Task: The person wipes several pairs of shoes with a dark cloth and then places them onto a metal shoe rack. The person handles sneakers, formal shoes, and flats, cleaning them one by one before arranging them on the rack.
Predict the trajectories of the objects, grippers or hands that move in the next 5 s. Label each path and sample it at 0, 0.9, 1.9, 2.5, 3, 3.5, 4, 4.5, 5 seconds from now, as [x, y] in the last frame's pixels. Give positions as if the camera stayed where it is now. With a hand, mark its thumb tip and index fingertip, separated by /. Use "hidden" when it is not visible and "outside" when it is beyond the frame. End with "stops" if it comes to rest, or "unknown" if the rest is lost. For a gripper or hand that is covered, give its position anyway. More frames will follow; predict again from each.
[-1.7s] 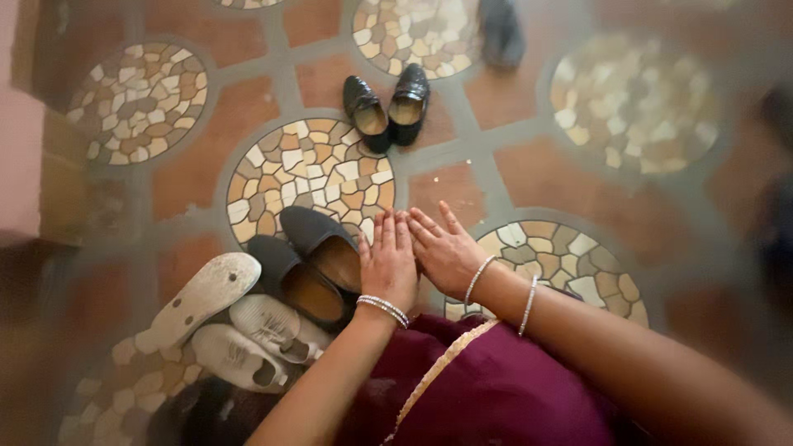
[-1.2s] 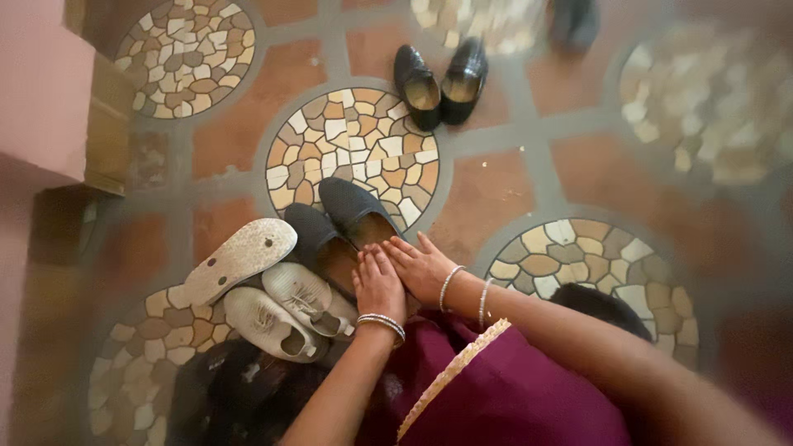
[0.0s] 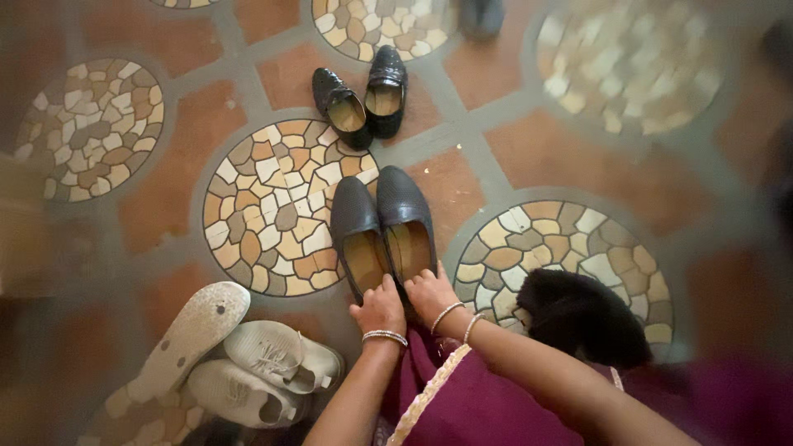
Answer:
black flat shoe: [359, 238] [579, 172] hidden hidden hidden hidden hidden hidden hidden
black flat shoe: [406, 225] [657, 174] hidden hidden hidden hidden hidden hidden hidden
left hand: [391, 292]/[386, 279] [570, 245]/[577, 224] outside unknown
right hand: [414, 295]/[415, 290] [586, 276]/[590, 268] outside unknown

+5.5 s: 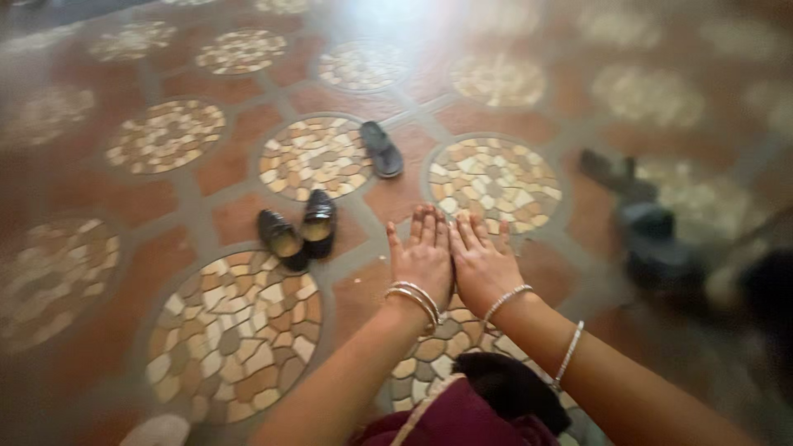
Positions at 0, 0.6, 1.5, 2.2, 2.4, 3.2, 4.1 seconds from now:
glossy black loafer: [283, 239] [283, 239] [283, 239] [286, 228] [294, 231] [352, 230] [561, 242]
glossy black loafer: [318, 223] [318, 223] [318, 223] [329, 214] [337, 220] [393, 226] [615, 272]
left hand: [442, 256]/[436, 211] [349, 270]/[341, 241] [305, 223]/[295, 210] [311, 245]/[306, 242] [321, 251]/[322, 252] [367, 261]/[369, 265] [547, 297]/[544, 298]
right hand: [464, 262]/[455, 223] [372, 279]/[358, 248] [323, 232]/[316, 207] [329, 247]/[333, 243] [341, 254]/[342, 252] [393, 266]/[391, 267] [580, 337]/[580, 326]

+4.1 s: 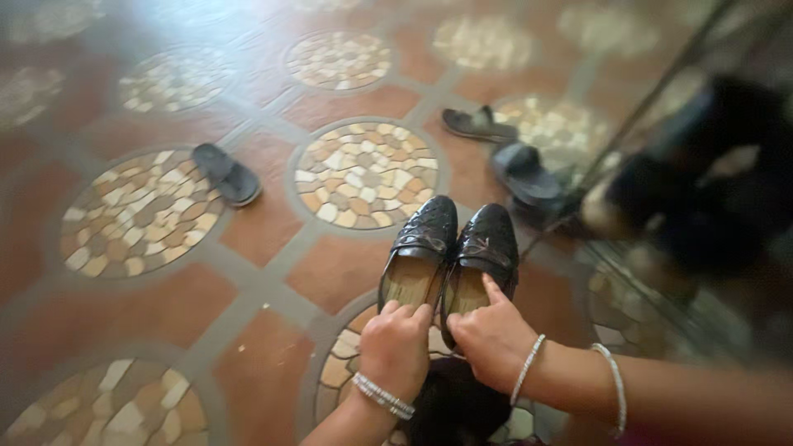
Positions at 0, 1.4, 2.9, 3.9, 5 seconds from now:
glossy black loafer: [419, 258] outside outside outside hidden
glossy black loafer: [482, 264] outside outside outside hidden
left hand: [426, 325]/[423, 326] outside outside outside [370, 332]/[327, 287]
right hand: [473, 348]/[469, 336] outside outside outside [385, 364]/[357, 291]

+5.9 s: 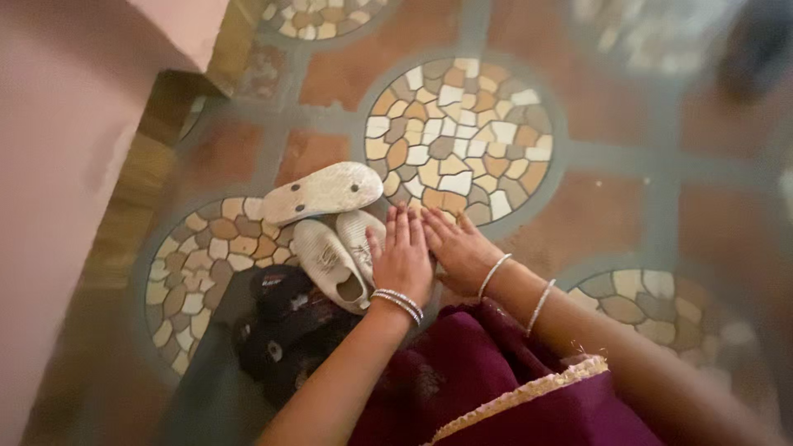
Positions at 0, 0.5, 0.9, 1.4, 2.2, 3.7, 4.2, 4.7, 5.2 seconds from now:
white lace-up sneaker: [330, 264] [292, 259] [344, 276] [492, 210] [677, 199] hidden hidden hidden hidden
white lace-up sneaker: [361, 240] [345, 245] [381, 241] [541, 213] [714, 211] hidden hidden hidden hidden
left hand: [420, 244]/[410, 210] [340, 289]/[329, 283] [397, 288]/[395, 278] [499, 260]/[503, 250] [656, 264]/[654, 265] outside unknown
right hand: [431, 271]/[417, 220] [376, 297]/[367, 286] [422, 281]/[419, 273] [524, 270]/[528, 258] [660, 274]/[667, 270] outside unknown

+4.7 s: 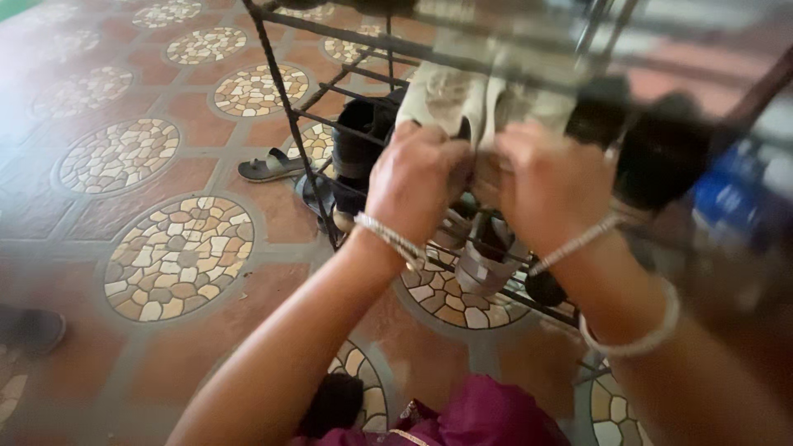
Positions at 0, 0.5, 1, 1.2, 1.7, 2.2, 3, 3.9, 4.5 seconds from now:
white lace-up sneaker: [442, 102] [401, 104] [407, 105] [412, 110] [421, 89] [431, 88] stops
white lace-up sneaker: [527, 102] [453, 111] [447, 114] [436, 112] [458, 95] [476, 95] stops
left hand: [462, 169]/[465, 161] [416, 158]/[416, 157] [429, 150]/[434, 95] [446, 175]/[415, 98] [416, 150]/[401, 68] [469, 209]/[484, 186] [512, 191]/[527, 180] [623, 48]/outside [616, 85]/[547, 106]
right hand: [491, 150]/[495, 155] [442, 156]/[443, 153] [469, 167]/[486, 104] [450, 185]/[491, 101] [433, 149]/[479, 76] [505, 217]/[518, 182] [563, 201]/[544, 183] [679, 98]/[699, 105] [703, 143]/[742, 161]

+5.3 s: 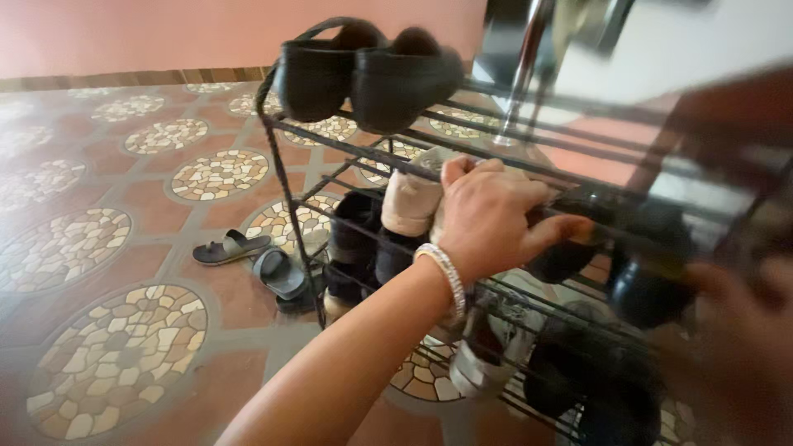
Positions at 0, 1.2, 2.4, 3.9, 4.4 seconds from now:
black metal shoe rack: [496, 254] [473, 259] [570, 292] [557, 312] [557, 312]
left hand: [587, 230]/[538, 222] [551, 231]/[509, 219] [654, 208]/[593, 203] [600, 260]/[611, 205] [469, 292]/[427, 256]
right hand: [684, 308]/[700, 299] [652, 272]/[686, 276] [732, 258]/[758, 261] [658, 276]/[710, 249] [503, 338]/[527, 284]

